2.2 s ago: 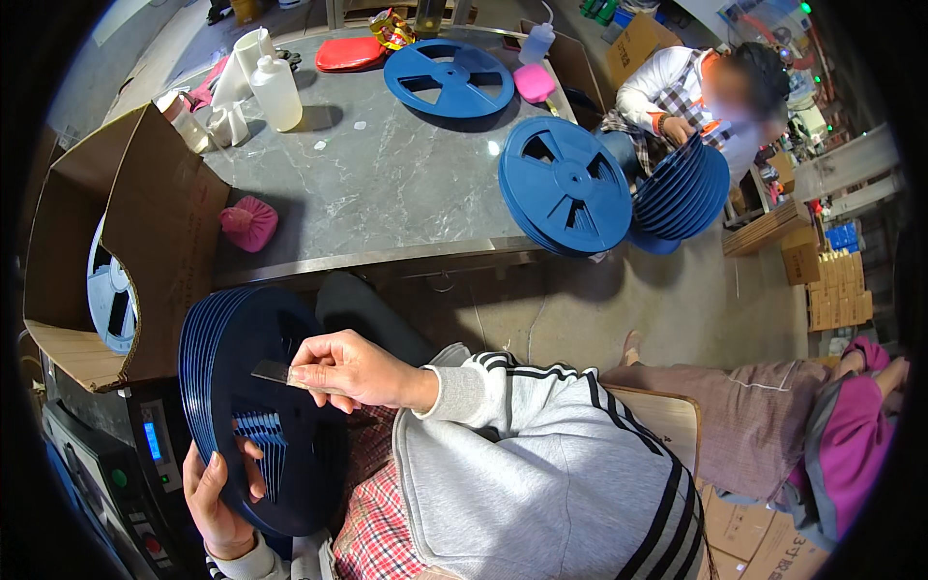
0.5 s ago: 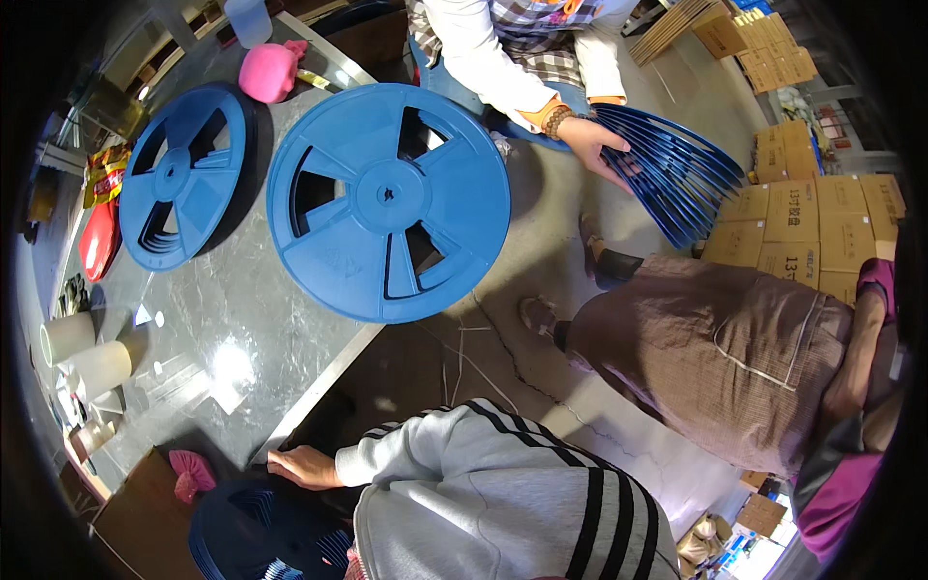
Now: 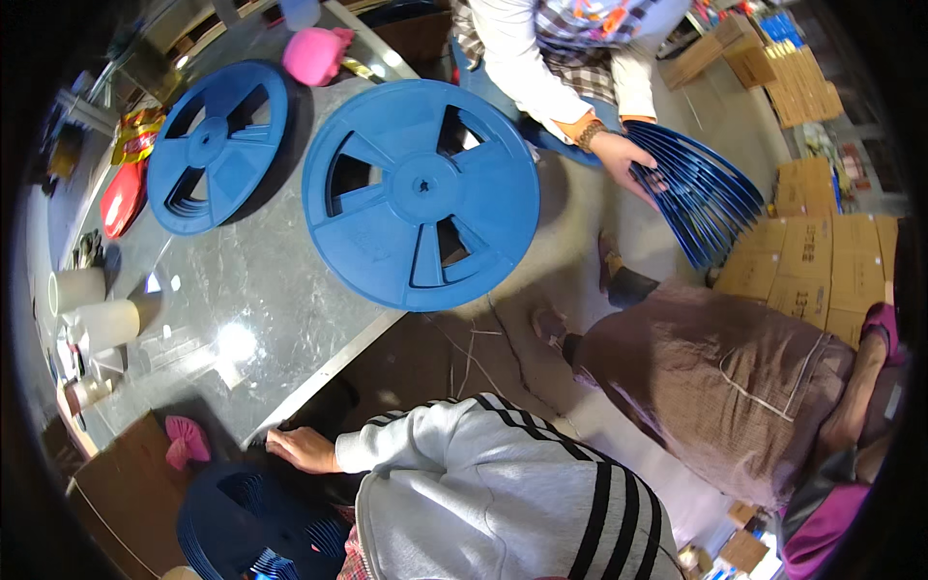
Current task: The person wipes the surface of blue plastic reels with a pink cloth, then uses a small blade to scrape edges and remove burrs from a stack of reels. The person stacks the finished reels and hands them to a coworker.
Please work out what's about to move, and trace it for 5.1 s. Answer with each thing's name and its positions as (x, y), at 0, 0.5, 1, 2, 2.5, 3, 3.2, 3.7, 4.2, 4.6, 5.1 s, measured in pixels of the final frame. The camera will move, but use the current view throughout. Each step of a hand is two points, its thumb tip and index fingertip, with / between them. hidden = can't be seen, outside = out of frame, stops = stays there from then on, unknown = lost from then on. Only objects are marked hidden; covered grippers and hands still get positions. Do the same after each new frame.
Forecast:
stack of blue plastic reels: (261, 525) outside outside outside outside (331, 568) (328, 569) outside outside stops
small blade with taped handle: (261, 444) (257, 438) (259, 486) outside (277, 558) (282, 490) (283, 472) (293, 461) (290, 485) (287, 568) outside
left hand: (230, 574)/(242, 553) outside outside outside outside outside outside outside outside outside outside
right hand: (271, 449)/(274, 441) (261, 447)/(268, 448) (254, 521)/(263, 523) (269, 579)/outside (263, 553)/(276, 561) (272, 484)/(278, 494) (274, 468)/(279, 478) (281, 457)/(283, 465) (276, 480)/(282, 488) (300, 577)/(296, 566) outside/(316, 579)

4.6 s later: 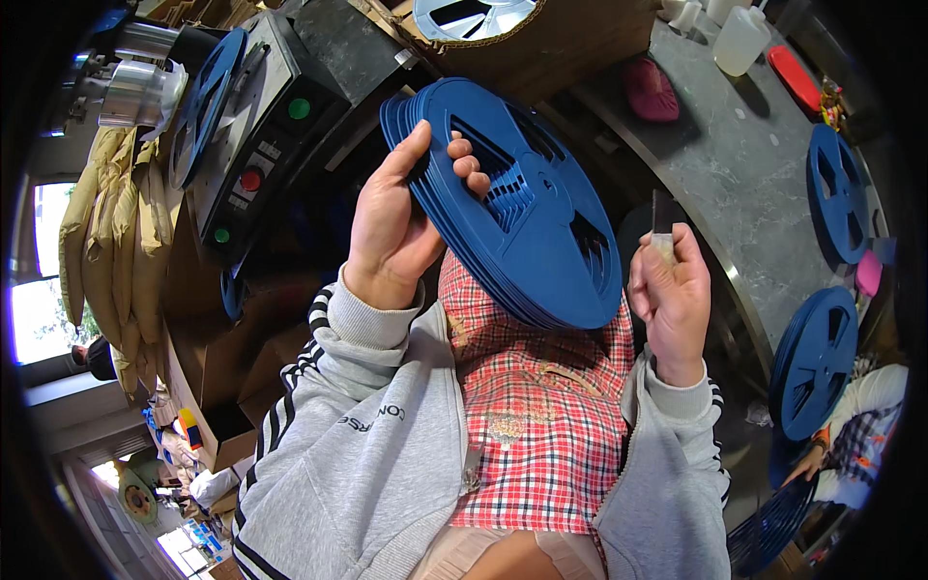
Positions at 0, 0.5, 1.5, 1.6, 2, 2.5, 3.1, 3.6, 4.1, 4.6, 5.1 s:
stack of blue plastic reels: (510, 203) (496, 204) (491, 216) (500, 205) (511, 209) (562, 200) (593, 208) (610, 207) (612, 205) (615, 205) (604, 200)
small blade with taped handle: (661, 232) (611, 261) (586, 279) (602, 263) (601, 278) (664, 261) (640, 327) (559, 366) (565, 356) (571, 350) (578, 349)
left hand: (414, 120)/(451, 136) (403, 133)/(445, 145) (403, 146)/(444, 154) (410, 137)/(453, 145) (414, 147)/(458, 158) (464, 113)/(511, 128) (487, 123)/(536, 137) (486, 124)/(532, 137) (501, 123)/(543, 138) (509, 125)/(558, 153) (519, 130)/(558, 148)
right hand: (644, 249)/(648, 243) (566, 305)/(606, 262) (538, 323)/(581, 273) (542, 312)/(594, 261) (547, 313)/(600, 262) (616, 269)/(645, 268) (608, 308)/(626, 304) (579, 332)/(593, 309) (578, 328)/(592, 302) (588, 323)/(600, 295) (586, 325)/(598, 297)

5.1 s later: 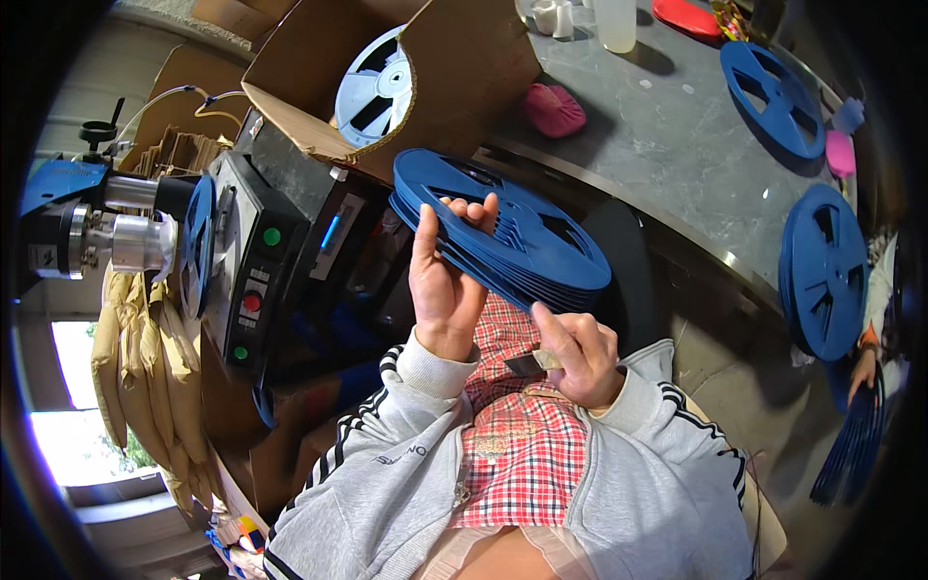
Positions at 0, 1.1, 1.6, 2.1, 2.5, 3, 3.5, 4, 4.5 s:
stack of blue plastic reels: (503, 232) (462, 225) (471, 239) (470, 237) (461, 252) (445, 276) (428, 308) (431, 316) (426, 317)
small blade with taped handle: (534, 362) (550, 342) (520, 319) (434, 332) (458, 290) (488, 258) (533, 247) (514, 265) (506, 271)
left hand: (416, 207)/(451, 208) (447, 254)/(468, 234) (424, 289)/(454, 266) (414, 308)/(433, 280) (405, 332)/(434, 315) (391, 373)/(405, 342) (339, 362)/(356, 342) (352, 347)/(366, 339) (374, 338)/(384, 331)
right hand: (540, 340)/(529, 312) (544, 331)/(532, 314) (517, 320)/(502, 297) (455, 327)/(412, 278) (482, 303)/(440, 219) (507, 267)/(491, 211) (518, 257)/(516, 258) (504, 279)/(503, 270) (480, 300)/(487, 267)

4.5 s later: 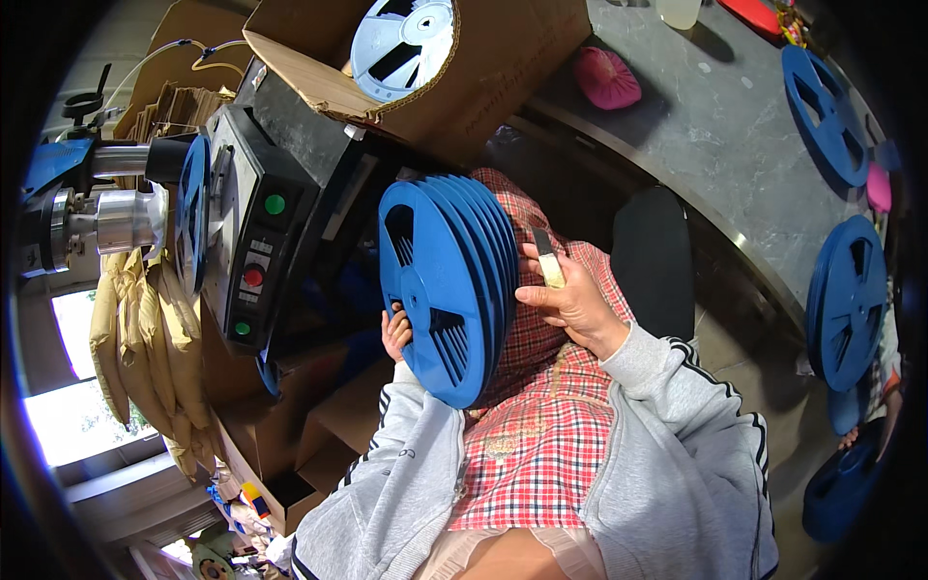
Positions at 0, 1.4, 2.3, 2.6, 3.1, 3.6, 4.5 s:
stack of blue plastic reels: (444, 287) (445, 264) (519, 216) (526, 248) (532, 255) stops
small blade with taped handle: (547, 258) (719, 39) (666, 286) (635, 310) (594, 321) (587, 321) (599, 327)
left hand: (386, 308)/(398, 301) (316, 285)/(341, 270) (523, 291)/(539, 276) (526, 350)/(553, 290) (521, 361)/(554, 295) (522, 356)/(553, 297) (522, 367)/(553, 288)
right hand: (518, 292)/(523, 248) (700, 45)/(715, 35) (673, 328)/(664, 251) (645, 339)/(634, 273) (610, 349)/(594, 286) (605, 347)/(581, 296) (613, 353)/(593, 307)

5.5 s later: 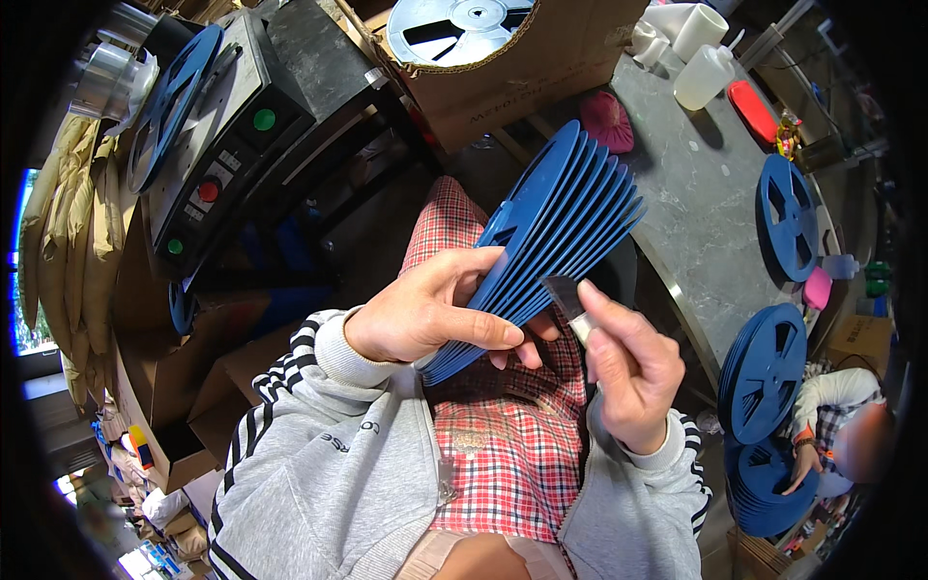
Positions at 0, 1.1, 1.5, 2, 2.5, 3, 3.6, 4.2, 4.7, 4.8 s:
small blade with taped handle: (576, 315) (572, 305) (580, 294) (573, 305) (572, 311) (571, 295) (579, 285) (571, 291) (571, 292) (568, 299)
left hand: (520, 334)/(545, 286) (516, 310)/(531, 275) (516, 310)/(531, 275) (515, 313)/(530, 281) (512, 313)/(527, 266) (506, 306)/(529, 267) (504, 308)/(528, 268) stops
right hand: (598, 331)/(588, 282) (586, 329)/(576, 282) (594, 319)/(588, 266) (588, 328)/(579, 279) (590, 335)/(581, 287) (589, 316)/(582, 264) (595, 308)/(590, 255) (592, 312)/(586, 259) (588, 317)/(578, 267) (588, 318)/(578, 268)

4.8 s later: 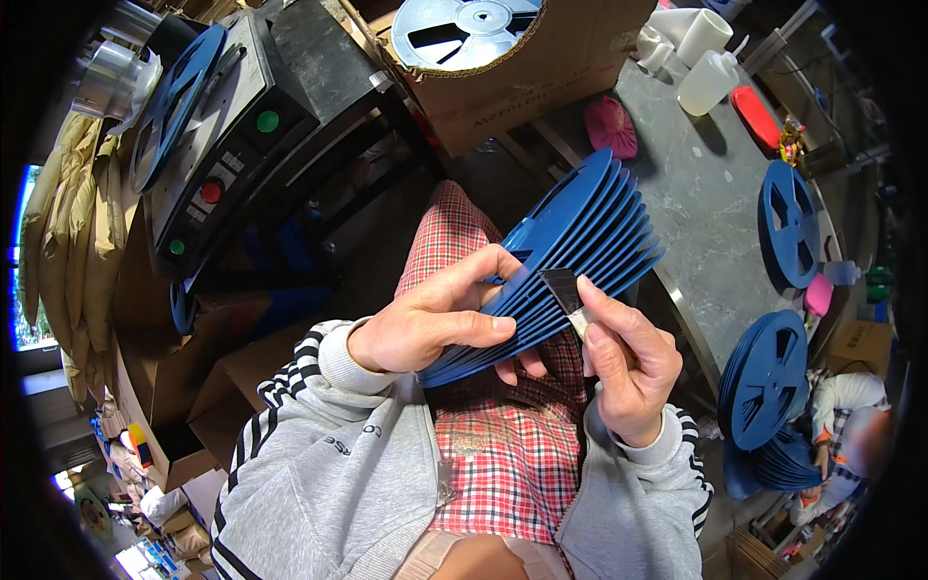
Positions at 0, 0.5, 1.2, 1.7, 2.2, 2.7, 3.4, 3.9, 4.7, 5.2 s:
stack of blue plastic reels: (560, 254) (558, 254) (557, 253) (552, 245) (545, 245) (542, 244) (549, 243) (549, 240) (549, 238) (548, 246)
small blade with taped handle: (573, 309) (555, 322) (570, 292) (517, 366) (566, 315) (588, 332) (663, 270) (599, 307) (515, 386) (555, 305)
left hand: (511, 319)/(535, 284) (508, 315)/(532, 283) (511, 316)/(535, 281) (513, 345)/(544, 261) (515, 356)/(556, 270) (513, 355)/(552, 267) (517, 361)/(553, 268) (515, 363)/(549, 276) (515, 357)/(544, 280) (517, 375)/(551, 290)
right hand: (592, 328)/(583, 278) (582, 334)/(570, 288) (585, 318)/(576, 268) (542, 366)/(555, 364) (569, 304)/(580, 294) (610, 322)/(613, 315) (666, 295)/(666, 274) (610, 328)/(607, 278) (541, 381)/(561, 372) (574, 305)/(577, 296)

